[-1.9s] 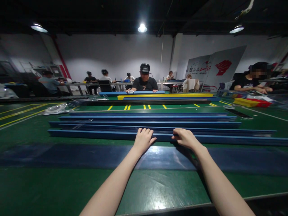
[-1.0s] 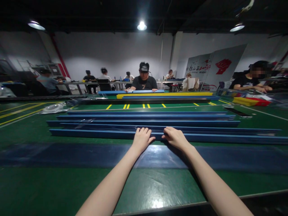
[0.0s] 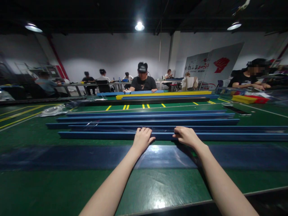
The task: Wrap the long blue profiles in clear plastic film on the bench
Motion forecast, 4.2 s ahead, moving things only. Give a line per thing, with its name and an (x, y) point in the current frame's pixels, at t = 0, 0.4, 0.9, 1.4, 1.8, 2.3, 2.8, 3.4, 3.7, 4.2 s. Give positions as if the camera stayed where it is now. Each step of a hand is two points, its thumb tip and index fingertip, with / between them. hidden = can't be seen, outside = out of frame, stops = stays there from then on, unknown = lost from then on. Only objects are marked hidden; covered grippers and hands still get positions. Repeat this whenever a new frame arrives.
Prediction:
right hand: (175, 134)/(178, 137) (174, 135)/(177, 137) (168, 135)/(170, 135) (166, 136)/(168, 134) stops

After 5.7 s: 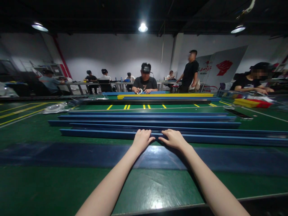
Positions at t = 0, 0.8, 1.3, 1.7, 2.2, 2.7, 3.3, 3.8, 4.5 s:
long blue channel profile: (179, 136) (179, 136) (179, 135) (186, 136) (188, 136) (187, 136) (194, 137) (194, 136) (198, 137)
right hand: (159, 137)/(162, 136) (160, 137)/(163, 135) (162, 136)/(164, 136) (172, 136)/(176, 137) (166, 136)/(169, 136) (162, 136)/(164, 136) (173, 136)/(175, 137) (163, 137)/(168, 137) (170, 136)/(175, 137)

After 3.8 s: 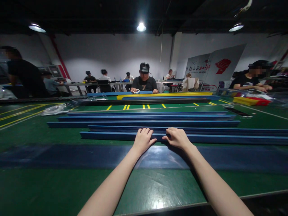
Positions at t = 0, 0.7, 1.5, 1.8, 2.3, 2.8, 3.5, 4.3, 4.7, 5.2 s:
right hand: (163, 137)/(168, 137) (170, 136)/(175, 137) (170, 136)/(178, 136) (170, 136)/(176, 137) (168, 137)/(169, 135) (167, 137)/(168, 135) (167, 136)/(169, 135) (167, 136)/(171, 137) (167, 136)/(174, 136) (167, 136)/(174, 137)

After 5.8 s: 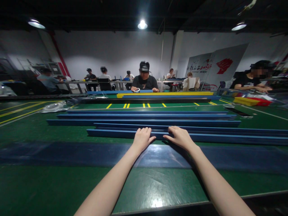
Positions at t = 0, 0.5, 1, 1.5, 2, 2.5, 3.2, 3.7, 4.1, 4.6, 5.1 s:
left hand: (155, 137)/(150, 134) (155, 137)/(151, 134) (156, 137)/(150, 134) (156, 137)/(150, 134) (154, 137)/(147, 134) (145, 138)/(142, 133) (146, 139)/(141, 134) (146, 139)/(141, 134) (146, 139)/(141, 134) (148, 139)/(143, 135) (147, 140)/(144, 135)
right hand: (164, 135)/(169, 135) (165, 134)/(169, 135) (172, 134)/(176, 136) (161, 136)/(164, 136) (162, 136)/(164, 137) (157, 135)/(161, 137) (149, 133)/(153, 135) (150, 132)/(154, 135) (150, 133)/(155, 136) (153, 132)/(157, 136) (156, 131)/(160, 137)

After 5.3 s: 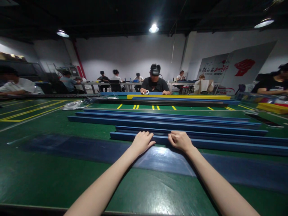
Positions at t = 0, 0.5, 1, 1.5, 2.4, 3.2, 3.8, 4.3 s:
left hand: (155, 143)/(152, 137) (149, 141)/(145, 137) stops
right hand: (169, 135)/(172, 141) (168, 135)/(172, 141) (167, 136)/(170, 139) (163, 141)/(167, 139) (163, 141)/(166, 140) stops

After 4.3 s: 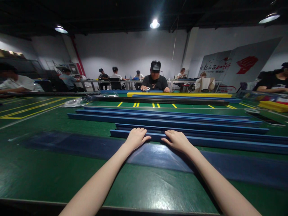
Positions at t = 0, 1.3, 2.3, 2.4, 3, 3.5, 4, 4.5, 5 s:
long blue channel profile: (218, 141) (209, 139) (210, 140) (212, 141) (213, 142) (212, 141) stops
left hand: (150, 137)/(145, 135) (145, 138)/(141, 134) (144, 139)/(139, 136) (145, 139)/(140, 135) (137, 138)/(132, 135) stops
right hand: (162, 138)/(166, 138) (159, 138)/(162, 137) (153, 137)/(157, 139) stops

